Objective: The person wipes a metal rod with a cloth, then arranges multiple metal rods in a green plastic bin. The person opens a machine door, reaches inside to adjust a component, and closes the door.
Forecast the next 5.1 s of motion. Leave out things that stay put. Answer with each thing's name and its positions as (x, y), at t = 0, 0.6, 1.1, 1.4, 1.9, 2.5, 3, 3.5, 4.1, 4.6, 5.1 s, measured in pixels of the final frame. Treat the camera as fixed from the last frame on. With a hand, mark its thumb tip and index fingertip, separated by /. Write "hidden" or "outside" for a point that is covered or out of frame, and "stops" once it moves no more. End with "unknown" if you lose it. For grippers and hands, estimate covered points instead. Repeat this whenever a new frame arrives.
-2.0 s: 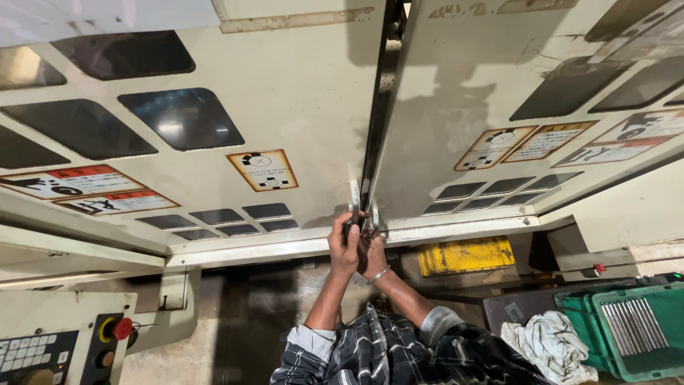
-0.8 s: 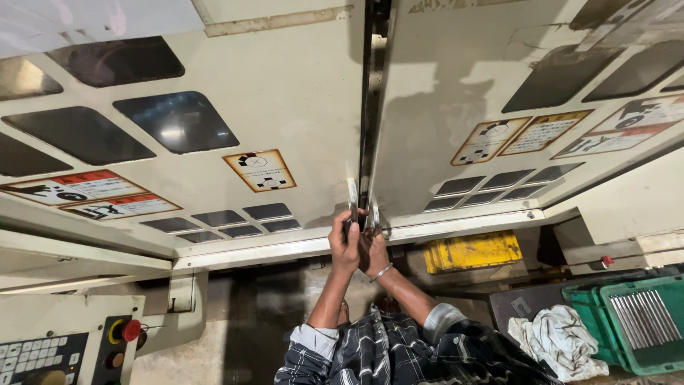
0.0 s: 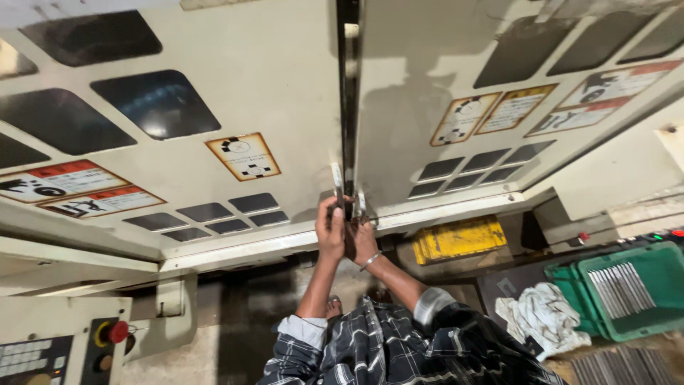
cream sliding door with windows and warning labels: (187, 128) (198, 146) (220, 178) (222, 206) (209, 223) (231, 181) (223, 152) (178, 153) (211, 143) (215, 149) (212, 142)
cream sliding door with windows and warning labels: (486, 102) (481, 120) (471, 152) (458, 174) (459, 177) (444, 151) (436, 143) (467, 103) (471, 127) stops
dark steel rod: (333, 214) (339, 212) (346, 218) (345, 225) (343, 219) (343, 218) (338, 209) (339, 220) stops
left hand: (339, 209)/(341, 199) (343, 202)/(345, 188) (353, 202)/(344, 193) (351, 200)/(343, 192) (341, 196)/(331, 187) (343, 201)/(327, 187) (347, 210)/(331, 193) (345, 216)/(331, 201) stops
right hand: (337, 235)/(336, 220) (341, 238)/(340, 218) (346, 235)/(341, 203) (341, 222)/(343, 198) (337, 226)/(347, 192) (342, 219)/(348, 194) (340, 223)/(346, 197) (342, 235)/(342, 223) (344, 237)/(342, 220) (342, 237)/(340, 214) (343, 236)/(340, 213)

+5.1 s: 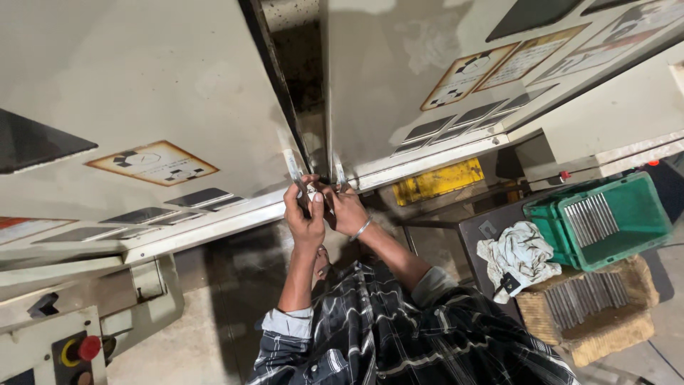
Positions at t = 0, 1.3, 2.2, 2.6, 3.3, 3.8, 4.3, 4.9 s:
cream sliding door with windows and warning labels: (139, 123) (157, 133) (154, 147) (155, 142) (152, 138) (150, 137) (148, 138) (137, 127)
cream sliding door with windows and warning labels: (460, 75) (453, 87) (453, 89) (457, 86) (456, 83) stops

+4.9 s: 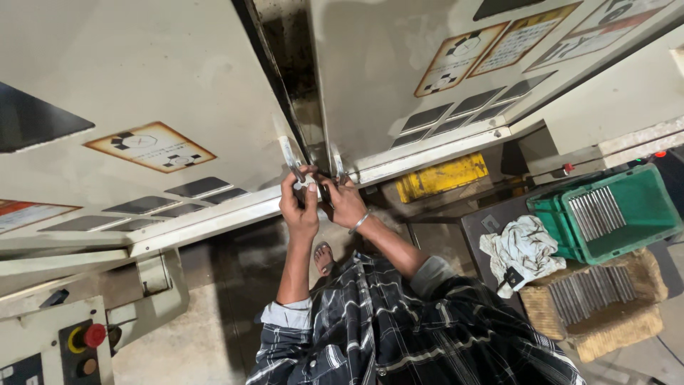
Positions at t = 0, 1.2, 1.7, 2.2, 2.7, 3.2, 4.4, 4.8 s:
cream sliding door with windows and warning labels: (139, 118) (144, 124) (139, 118) (134, 123) (125, 121) (118, 119) (141, 129) (149, 138)
cream sliding door with windows and warning labels: (454, 70) (455, 73) (453, 70) (458, 63) (464, 52) (461, 46) (450, 60) (462, 52)
left hand: (313, 184)/(303, 169) (313, 184)/(303, 170) (313, 180)/(306, 171) (306, 179)/(306, 171) (293, 180)/(306, 170) (293, 180)/(306, 172) (292, 190)/(303, 171) (299, 182)/(301, 170)
right hand: (321, 202)/(318, 175) (321, 202)/(318, 174) (320, 202)/(319, 173) (324, 202)/(316, 172) (329, 203)/(316, 170) (330, 205)/(320, 176) (336, 207)/(324, 192) (337, 205)/(317, 186)

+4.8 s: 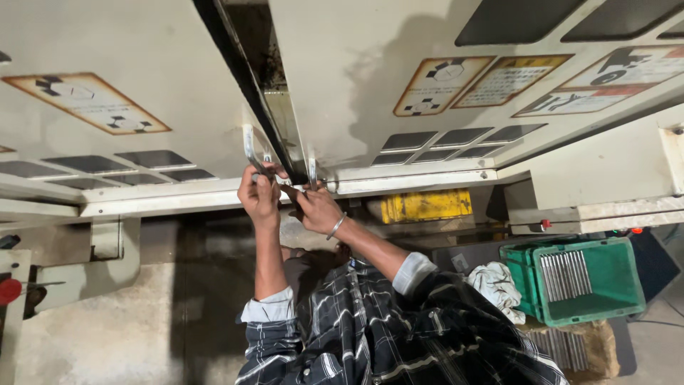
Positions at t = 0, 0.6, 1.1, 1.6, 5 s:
cream sliding door with windows and warning labels: (107, 96) (107, 108) (102, 136) (64, 148) hidden
cream sliding door with windows and warning labels: (460, 86) (460, 88) (481, 99) (498, 90) (542, 124)
dark steel rod: (262, 184) (253, 177) (211, 184) (154, 199) hidden
dark steel rod: (297, 199) (296, 196) (322, 199) (350, 189) (447, 179)
left hand: (263, 178)/(270, 167) (261, 176)/(266, 167) (209, 180)/(219, 171) (118, 188)/(137, 179) unknown
right hand: (306, 212)/(289, 187) (294, 210)/(287, 178) (309, 209)/(309, 174) (341, 195)/(351, 164) (437, 180)/(465, 153)

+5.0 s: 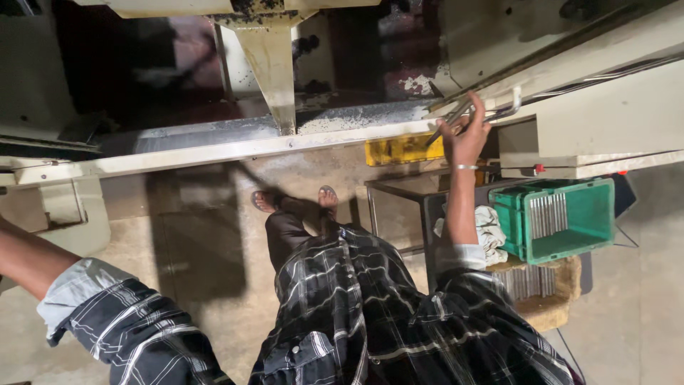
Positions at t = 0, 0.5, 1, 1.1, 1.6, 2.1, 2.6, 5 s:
cream sliding door with windows and warning labels: (566, 59) (634, 59) stops
dark steel rod: (449, 123) (420, 150) (152, 27) outside outside hidden hidden hidden
shiny machined steel rod: hidden hidden hidden hidden hidden outside hidden (455, 94)
right hand: (437, 124)/(471, 93) (425, 141)/(441, 132) (149, 52)/(152, 35) outside outside outside (71, 1)/(81, 2) (447, 96)/(474, 64)

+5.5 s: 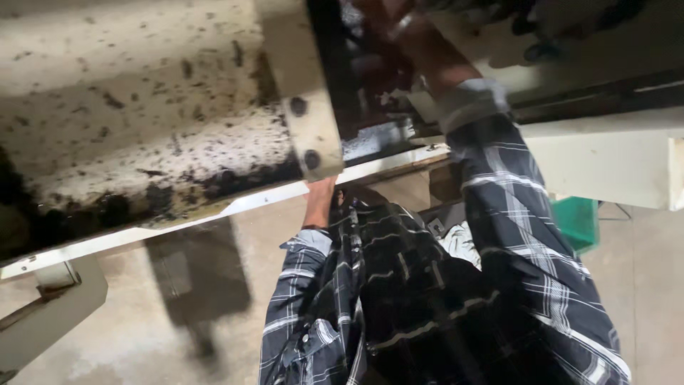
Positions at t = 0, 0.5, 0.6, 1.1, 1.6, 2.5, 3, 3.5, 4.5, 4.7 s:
cream sliding door with windows and warning labels: hidden hidden hidden hidden hidden hidden hidden outside (10, 267) (12, 255)
cream sliding door with windows and warning labels: (598, 123) (598, 123) (598, 123) (598, 123) (598, 123) (598, 123) (472, 150) (502, 130) (419, 140) (393, 149)
shiny machined steel rod: hidden hidden hidden hidden hidden (209, 288) outside outside (201, 263) (195, 275)
shiny machined steel rod: hidden hidden hidden hidden hidden hidden hidden (521, 154) (324, 211) (304, 236)
left hand: (333, 158)/(324, 152) (339, 152)/(333, 147) (337, 150)/(331, 146) (336, 153)/(335, 158) (334, 153)/(332, 159) (208, 294)/(179, 291) outside outside (207, 258)/(201, 241) (212, 263)/(210, 238)

